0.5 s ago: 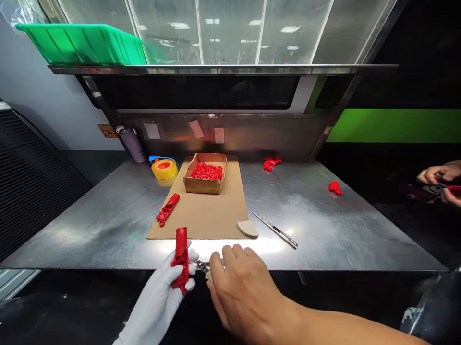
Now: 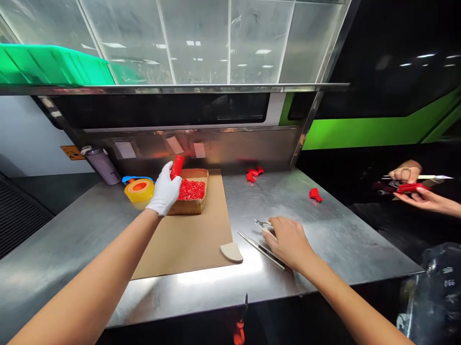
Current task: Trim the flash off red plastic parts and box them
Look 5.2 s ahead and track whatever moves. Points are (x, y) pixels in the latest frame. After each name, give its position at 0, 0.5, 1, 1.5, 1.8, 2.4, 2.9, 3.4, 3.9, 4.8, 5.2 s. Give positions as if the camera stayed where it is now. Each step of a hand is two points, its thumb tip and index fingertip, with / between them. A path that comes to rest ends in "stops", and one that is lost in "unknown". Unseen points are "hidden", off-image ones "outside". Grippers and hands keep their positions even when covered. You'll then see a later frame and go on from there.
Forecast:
red plastic tube part: (155, 265) (160, 228) (145, 327) outside outside outside outside outside outside outside outside
beige-handled cutting pliers: (267, 227) (280, 233) stops
metal utility knife: (261, 251) (252, 243) (216, 265) (184, 308) (187, 313) outside outside outside outside outside outside
right hand: (267, 232)/(268, 229) (262, 242)/(259, 241) (225, 268)/(220, 271) (160, 341)/(171, 324) outside/(182, 330) outside outside outside outside outside outside

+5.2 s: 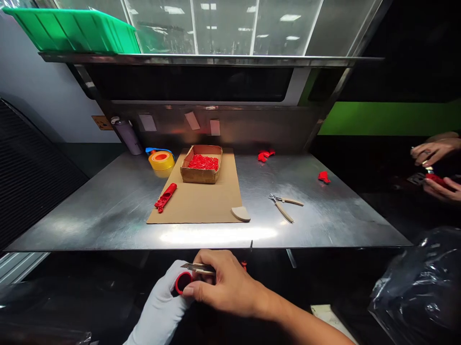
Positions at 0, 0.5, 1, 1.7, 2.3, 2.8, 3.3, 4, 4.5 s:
red plastic tube part: (183, 284) (186, 280) (188, 278) (182, 282) (181, 280) (179, 279) (179, 278) (184, 278) (178, 258)
metal utility knife: (201, 269) (205, 274) (213, 261) (204, 267) (201, 269) (199, 273) (207, 275) (212, 262) (211, 266)
left hand: (198, 281)/(198, 283) (209, 286)/(203, 283) (212, 283)/(207, 284) (196, 283)/(196, 283) (195, 279)/(193, 285) (193, 277)/(191, 282) (196, 276)/(194, 281) (199, 275)/(199, 279) (173, 243)/(181, 228)
right hand: (186, 291)/(199, 284) (182, 288)/(192, 284) (190, 272)/(202, 270) (211, 261)/(215, 272) (208, 266)/(214, 273) (205, 270)/(213, 278) (196, 285)/(197, 280) (191, 277)/(205, 275) (192, 276)/(197, 275)

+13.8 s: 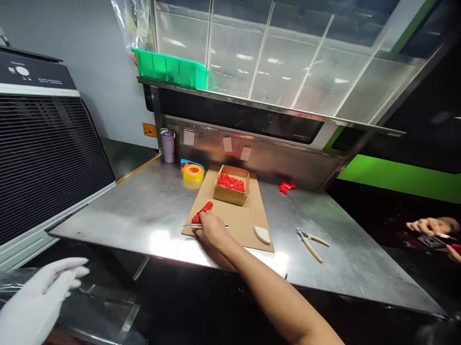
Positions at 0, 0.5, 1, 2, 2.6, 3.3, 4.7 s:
red plastic tube part: (202, 212) (197, 280) (210, 298) hidden (208, 309) (208, 305) (204, 304)
metal utility knife: (202, 226) (218, 330) (255, 283) (249, 297) (247, 300) (249, 294) (240, 290)
right hand: (197, 229)/(198, 223) (213, 340)/(213, 306) (260, 279)/(265, 289) (253, 296)/(264, 299) (252, 300)/(263, 305) (241, 312)/(251, 305) (247, 287)/(251, 293)

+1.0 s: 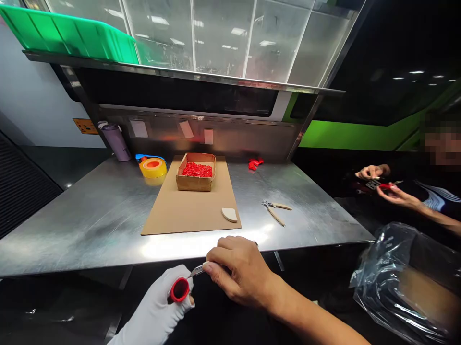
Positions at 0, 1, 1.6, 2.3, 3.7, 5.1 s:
red plastic tube part: (179, 290) hidden (176, 302) (176, 298) (171, 299) (173, 292)
metal utility knife: (201, 269) (200, 283) (197, 287) (196, 281) (193, 278) (193, 298)
right hand: (206, 264)/(213, 271) (204, 281)/(215, 281) (203, 285)/(213, 286) (187, 302)/(196, 291) (200, 273)/(205, 278) (188, 297)/(175, 302)

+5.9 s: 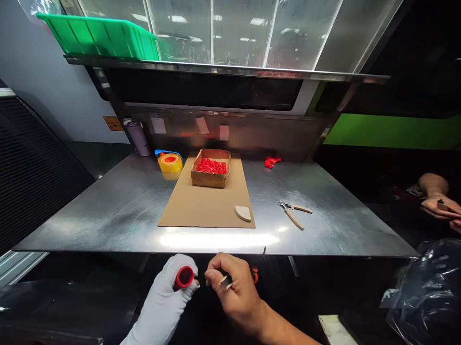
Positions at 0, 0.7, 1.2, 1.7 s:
red plastic tube part: (184, 279) hidden hidden (202, 253)
metal utility knife: (225, 283) (218, 262) (238, 226) (250, 205)
right hand: (207, 270)/(209, 285) (200, 264)/(203, 268) unknown

